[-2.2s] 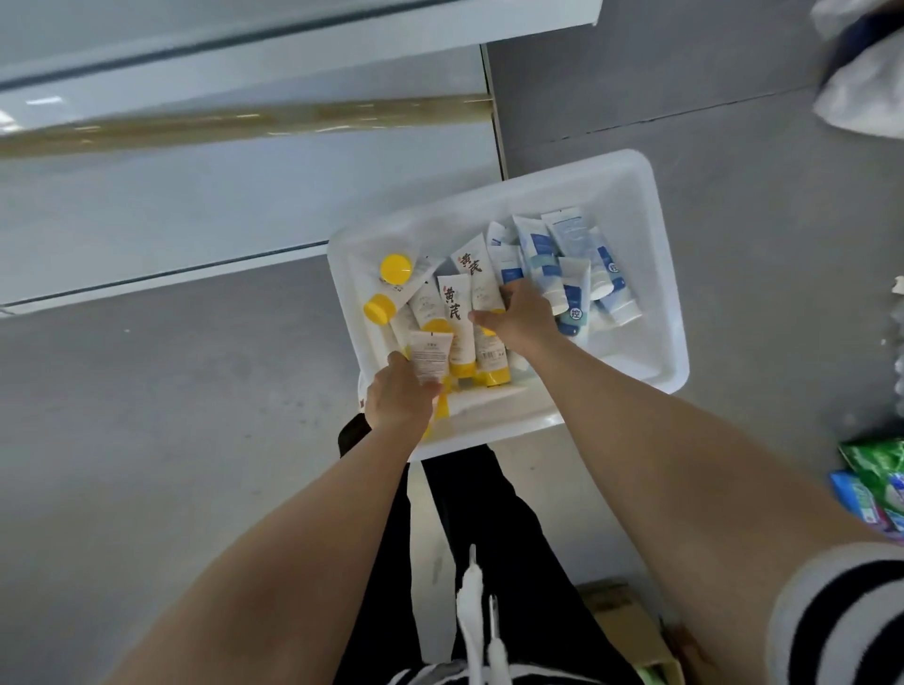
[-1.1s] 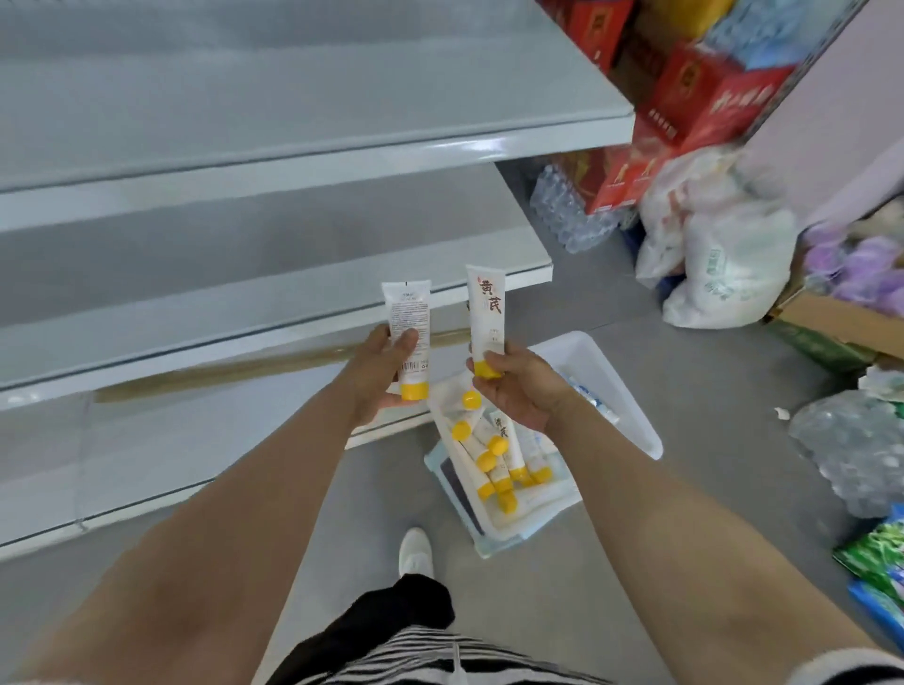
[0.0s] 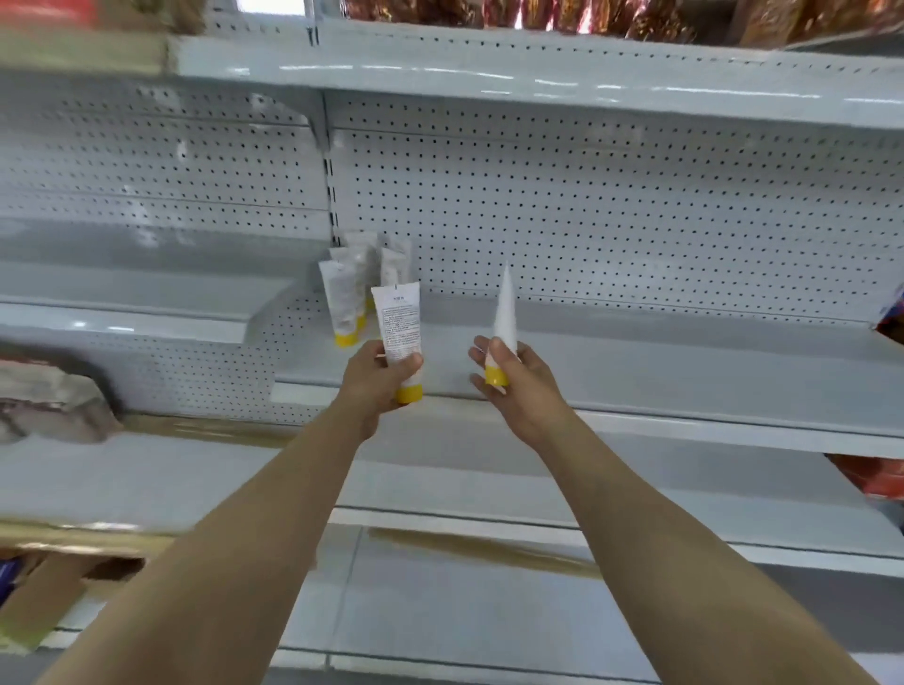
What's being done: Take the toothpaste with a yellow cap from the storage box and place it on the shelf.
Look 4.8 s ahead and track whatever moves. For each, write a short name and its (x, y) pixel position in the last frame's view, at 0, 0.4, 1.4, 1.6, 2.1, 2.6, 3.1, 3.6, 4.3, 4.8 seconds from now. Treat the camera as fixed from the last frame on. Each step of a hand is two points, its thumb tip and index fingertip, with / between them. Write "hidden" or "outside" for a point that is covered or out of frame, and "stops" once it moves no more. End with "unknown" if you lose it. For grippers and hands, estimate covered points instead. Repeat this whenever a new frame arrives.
white toothpaste tube with yellow cap: (400, 340) (324, 318) stops
white toothpaste tube with yellow cap: (501, 328) (415, 312) (383, 323) (383, 324) (381, 323) (387, 317) stops
left hand: (420, 355)/(407, 345) (339, 333)/(327, 319) (348, 338)/(333, 326) (347, 338)/(333, 326) (343, 346)/(323, 326) (436, 376)/(402, 319) outside outside outside outside
right hand: (489, 339)/(487, 344) (401, 335)/(405, 328) (374, 344)/(388, 338) (373, 344)/(387, 338) (371, 345)/(398, 336) (518, 377)/(550, 340) outside outside outside outside

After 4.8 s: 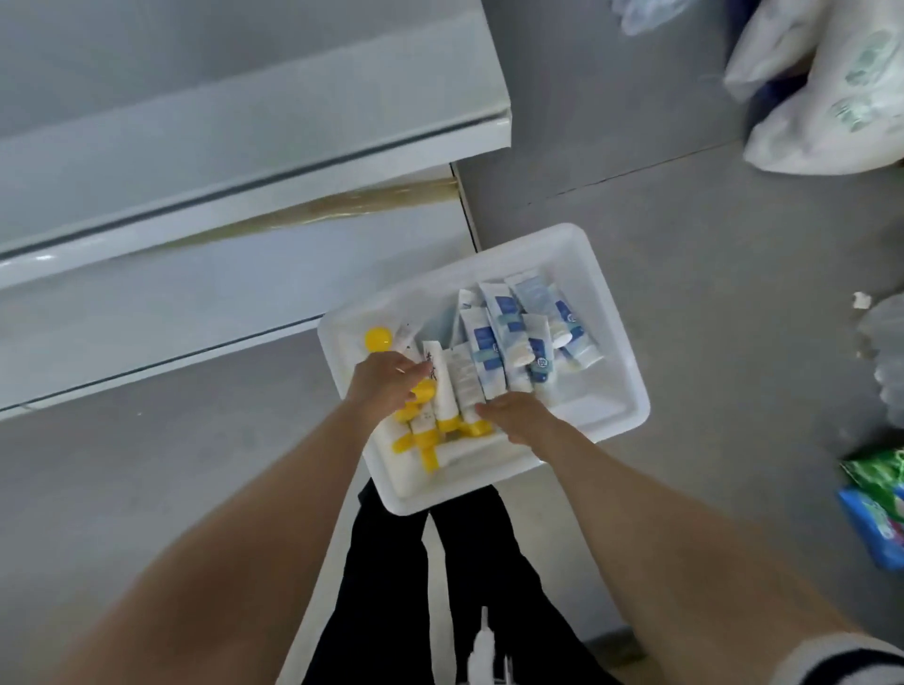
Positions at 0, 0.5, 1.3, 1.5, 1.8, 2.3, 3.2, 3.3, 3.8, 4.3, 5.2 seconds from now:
white toothpaste tube with yellow cap: hidden hidden (448, 391) (438, 405) (345, 440) outside hidden hidden hidden hidden hidden
white toothpaste tube with yellow cap: (466, 386) (463, 390) (494, 389) (493, 390) (430, 386) outside hidden hidden hidden hidden hidden
left hand: (432, 365)/(416, 375) (442, 369)/(426, 363) (443, 378)/(437, 378) (427, 380)/(428, 373) (334, 390)/(357, 390) outside unknown
right hand: (476, 407)/(487, 421) (458, 406)/(468, 410) (492, 410)/(498, 411) (492, 412)/(494, 411) (426, 417)/(423, 398) outside unknown

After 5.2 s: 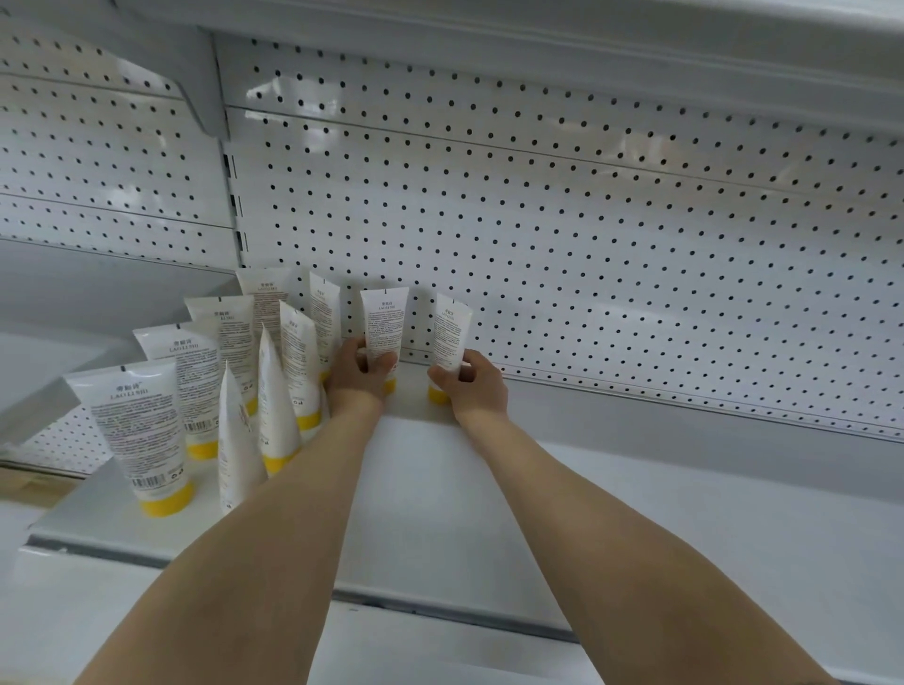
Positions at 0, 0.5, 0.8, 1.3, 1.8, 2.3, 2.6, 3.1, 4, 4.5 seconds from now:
left hand: (391, 353)/(376, 342) (393, 354)/(378, 343) (399, 367)/(353, 350) (508, 408)/(456, 355) (851, 629)/(726, 503) unknown
right hand: (433, 366)/(444, 353) (433, 369)/(443, 360) (453, 377)/(482, 357) (585, 405)/(603, 350) outside unknown

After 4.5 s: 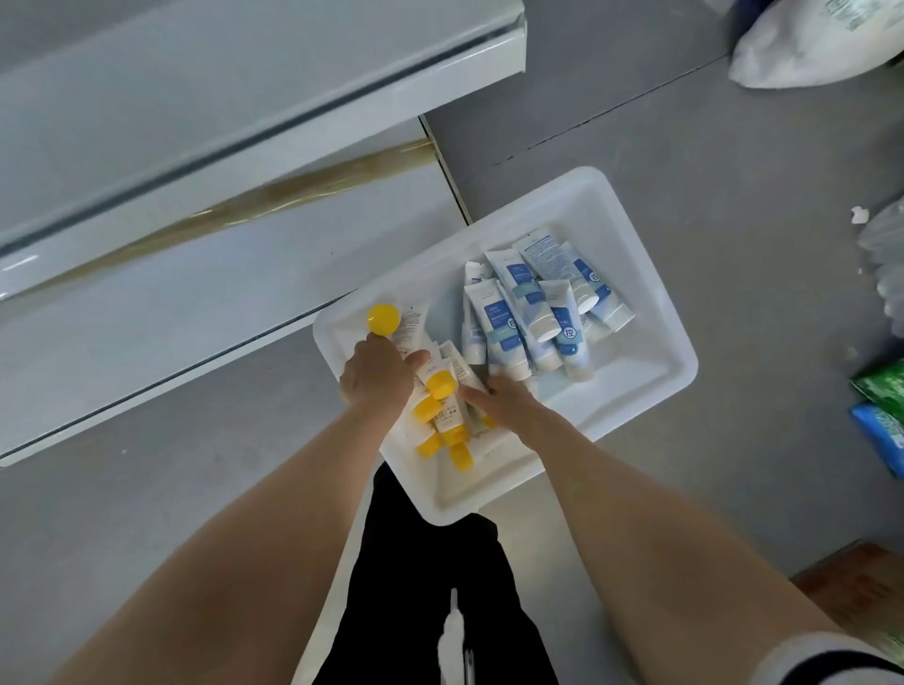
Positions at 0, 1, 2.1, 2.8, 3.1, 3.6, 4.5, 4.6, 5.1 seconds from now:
white toothpaste tube with yellow cap: (468, 381) (497, 392) hidden hidden hidden hidden hidden hidden hidden
left hand: (424, 347)/(381, 351) (450, 399)/(415, 417) unknown
right hand: (459, 384)/(476, 383) (487, 404)/(484, 407) unknown

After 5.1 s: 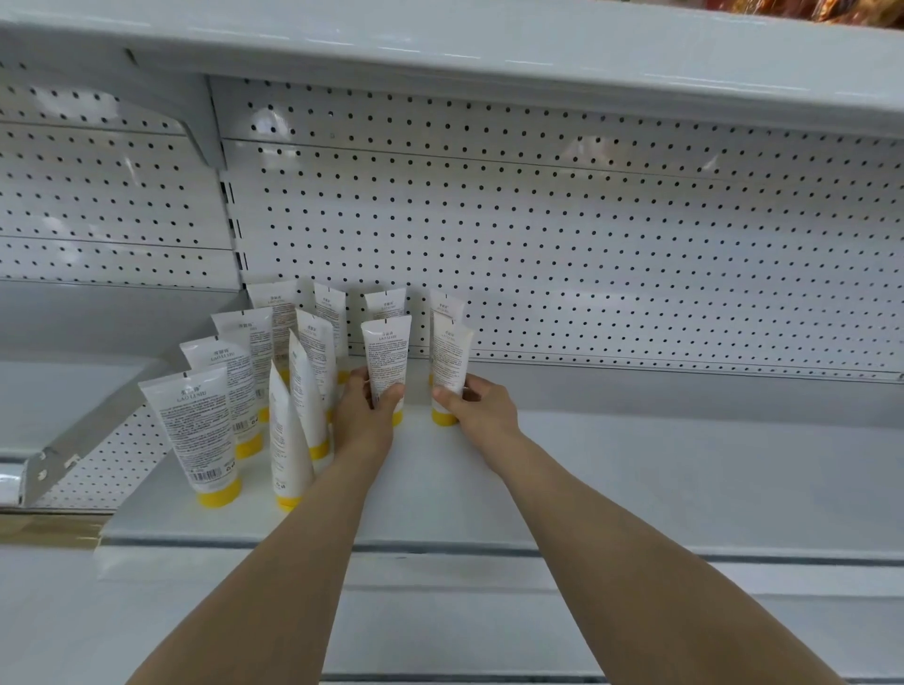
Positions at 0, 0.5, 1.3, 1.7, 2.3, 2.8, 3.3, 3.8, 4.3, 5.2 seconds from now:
white toothpaste tube with yellow cap: (387, 366) (388, 366) (387, 347) stops
left hand: (399, 385)/(381, 369) (397, 383)/(383, 370) (431, 421)/(369, 400) (789, 541)/(696, 460) outside outside outside outside outside outside
right hand: (435, 387)/(441, 377) (433, 389)/(440, 379) (492, 417)/(522, 386) outside outside outside outside outside outside outside

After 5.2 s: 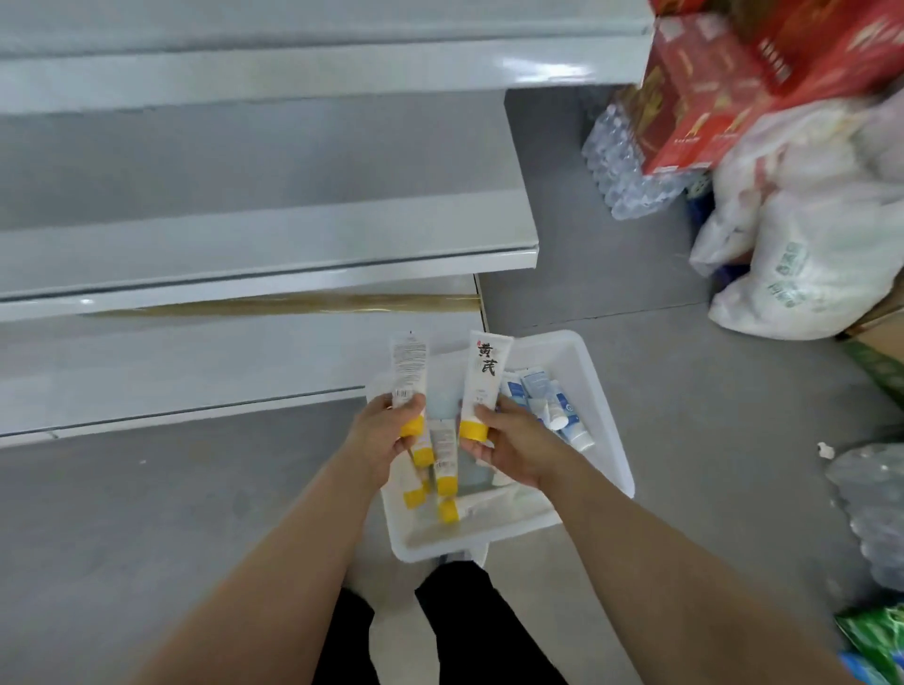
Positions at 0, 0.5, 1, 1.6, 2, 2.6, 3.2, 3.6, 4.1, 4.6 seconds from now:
white toothpaste tube with yellow cap: (410, 384) (62, 282) hidden outside outside outside outside outside outside outside
white toothpaste tube with yellow cap: (482, 386) (206, 294) outside outside outside outside outside outside outside outside
left hand: (425, 398)/(419, 398) (93, 341)/(89, 298) outside outside outside outside outside outside outside unknown
right hand: (471, 410)/(464, 396) (128, 346)/(199, 314) outside outside outside outside outside outside outside unknown

